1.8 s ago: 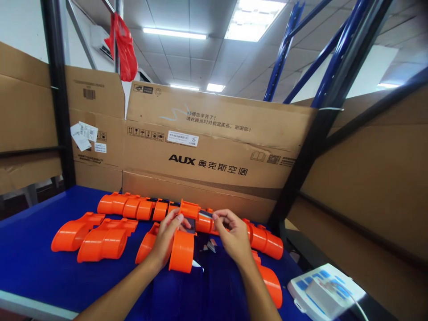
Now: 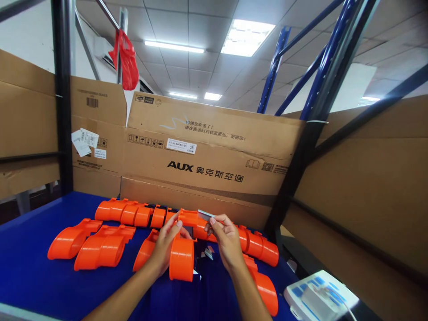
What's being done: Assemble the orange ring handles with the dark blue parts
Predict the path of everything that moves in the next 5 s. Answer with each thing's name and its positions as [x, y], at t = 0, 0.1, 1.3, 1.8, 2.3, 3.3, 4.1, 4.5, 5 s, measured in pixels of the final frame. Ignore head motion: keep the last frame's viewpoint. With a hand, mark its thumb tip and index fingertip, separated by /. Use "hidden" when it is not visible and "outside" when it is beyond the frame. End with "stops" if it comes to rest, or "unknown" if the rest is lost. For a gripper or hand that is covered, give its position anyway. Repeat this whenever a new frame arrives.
orange ring handle: [183, 251] [182, 250] hidden [170, 242] [171, 243] [181, 250] [179, 268] stops
small metal blade: [205, 215] [205, 215] hidden [181, 206] [181, 205] [188, 210] hidden hidden hidden
black plastic cover: hidden hidden hidden hidden hidden [207, 216] [190, 224] [184, 220] [186, 221]
right hand: [210, 219]/[211, 220] [211, 219]/[211, 220] [206, 228]/[202, 225] [187, 258]/[186, 251] [177, 265]/[173, 250] [212, 221]/[211, 215] [197, 231]/[194, 218] [195, 246]/[193, 240] [196, 253]/[193, 249]

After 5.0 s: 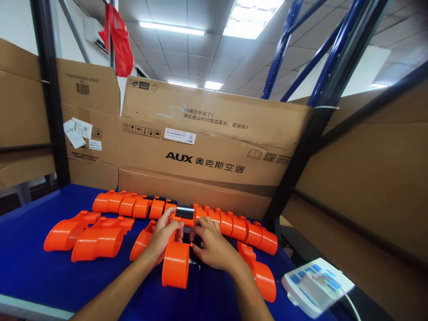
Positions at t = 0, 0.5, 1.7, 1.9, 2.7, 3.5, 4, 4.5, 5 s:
orange ring handle: [177, 257] [178, 256] [183, 254] [182, 253] [183, 254] [182, 264] [175, 253] [176, 259] [176, 257]
dark blue plastic part: hidden [207, 218] [198, 216] [197, 218] [193, 219] [195, 228] [176, 210] [179, 213] [179, 213]
left hand: [185, 220]/[180, 215] [186, 219]/[183, 211] [187, 218]/[184, 212] [186, 217]/[183, 212] [186, 217]/[184, 210] [193, 224]/[198, 214] [173, 209]/[188, 211] stops
right hand: [195, 243]/[193, 240] [201, 216]/[200, 220] [198, 220]/[201, 224] [198, 223]/[199, 226] [203, 219]/[202, 224] [195, 216]/[195, 215] [194, 223]/[191, 228] [178, 255]/[169, 248] [184, 255]/[179, 240]

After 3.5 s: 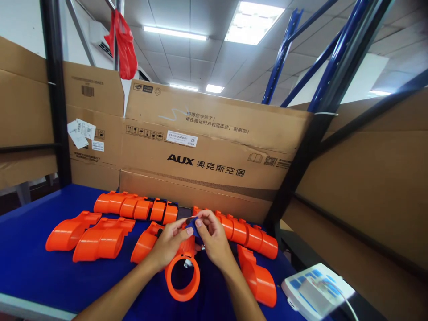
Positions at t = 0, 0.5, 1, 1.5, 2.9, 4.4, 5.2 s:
orange ring handle: [183, 267] [176, 256] [177, 261] [177, 260] [199, 250] [176, 223] [195, 230]
black plastic cover: [190, 219] hidden hidden hidden hidden hidden [204, 193]
dark blue plastic part: [196, 231] [177, 213] [180, 216] [180, 216] [187, 218] [194, 229] [208, 208]
left hand: [195, 226]/[199, 217] [175, 211]/[189, 213] [175, 213]/[190, 216] [176, 213]/[189, 215] [186, 220]/[185, 211] [185, 223]/[181, 210] [193, 248]/[199, 216]
right hand: [196, 219]/[196, 217] [196, 226]/[192, 231] [179, 257]/[170, 250] [185, 257]/[180, 243] [198, 224]/[195, 213] [188, 240]/[194, 212] [214, 214]/[199, 211]

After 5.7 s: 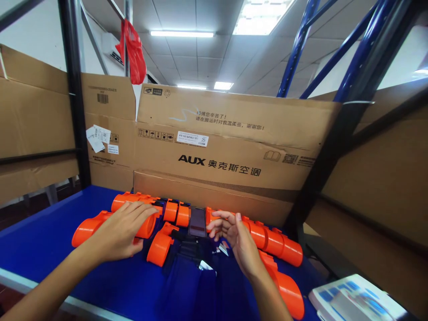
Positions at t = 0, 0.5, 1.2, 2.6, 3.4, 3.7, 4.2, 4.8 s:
orange ring handle: [142, 222] [143, 240] [142, 244] stops
orange ring handle: hidden hidden hidden [188, 243] [190, 246] [190, 247] [192, 250] [195, 253]
small metal blade: hidden hidden hidden hidden hidden [210, 241] [218, 219] [218, 211]
left hand: [135, 233]/[158, 212] [138, 251]/[161, 229] unknown
right hand: [237, 211]/[213, 213] [236, 213]/[212, 218] [233, 215]/[209, 222] [206, 252]/[207, 251] [206, 255]/[204, 255] [212, 232]/[210, 230] [221, 216]/[221, 217] [226, 213]/[222, 209]

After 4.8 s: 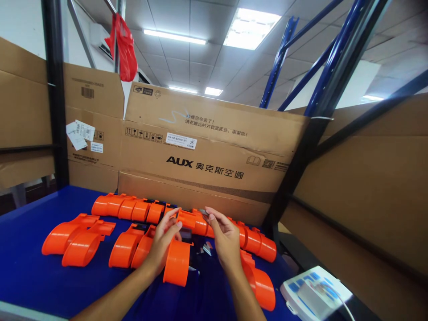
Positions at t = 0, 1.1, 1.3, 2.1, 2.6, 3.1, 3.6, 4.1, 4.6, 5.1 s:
small metal blade: [203, 212] [202, 215] [202, 214] [202, 215] [201, 217] [198, 214] [187, 209] [183, 208] [185, 209] [187, 211]
left hand: [182, 220]/[179, 207] [181, 219]/[177, 207] [180, 219]/[177, 206] [179, 218]/[176, 207] [180, 219]/[178, 208] [184, 222]/[180, 208] [178, 217]/[175, 206] [174, 215]/[174, 206] [176, 218]/[175, 207] [178, 218]/[177, 207]
right hand: [210, 214]/[207, 210] [208, 216]/[211, 212] [208, 216]/[210, 212] [207, 217]/[207, 214] [207, 217]/[207, 214] [204, 217]/[205, 213] [198, 220]/[195, 209] [184, 243]/[182, 236] [184, 247]/[182, 240] [182, 247]/[182, 241]

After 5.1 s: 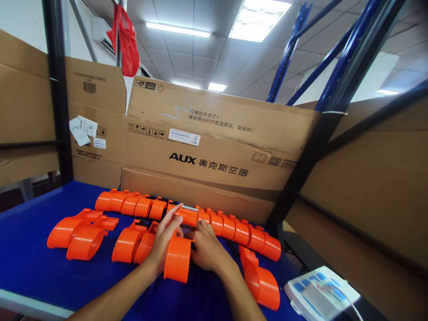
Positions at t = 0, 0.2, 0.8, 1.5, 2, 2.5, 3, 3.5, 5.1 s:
orange ring handle: [179, 251] [179, 250] [182, 253] [188, 257] [182, 259] [182, 259] [181, 262] [185, 260] [190, 275]
black plastic cover: hidden hidden [209, 213] [190, 215] [189, 217] [189, 216] [190, 218] [187, 217] [195, 226]
dark blue plastic part: hidden hidden hidden hidden hidden hidden [210, 227] [202, 219] [203, 231]
left hand: [181, 215]/[180, 204] [181, 215]/[179, 204] [184, 217]/[182, 205] [189, 222]/[186, 207] [187, 226]/[185, 209] [188, 224]/[186, 210] [189, 223]/[187, 213] [190, 222]/[187, 213] [201, 241]/[200, 215]
right hand: [185, 243]/[184, 238] [186, 242]/[184, 237] [216, 219]/[215, 218] [203, 223]/[197, 211] [200, 234]/[197, 230] [207, 236]/[202, 235] [211, 224]/[206, 223] [204, 221]/[203, 212] [205, 225]/[199, 213]

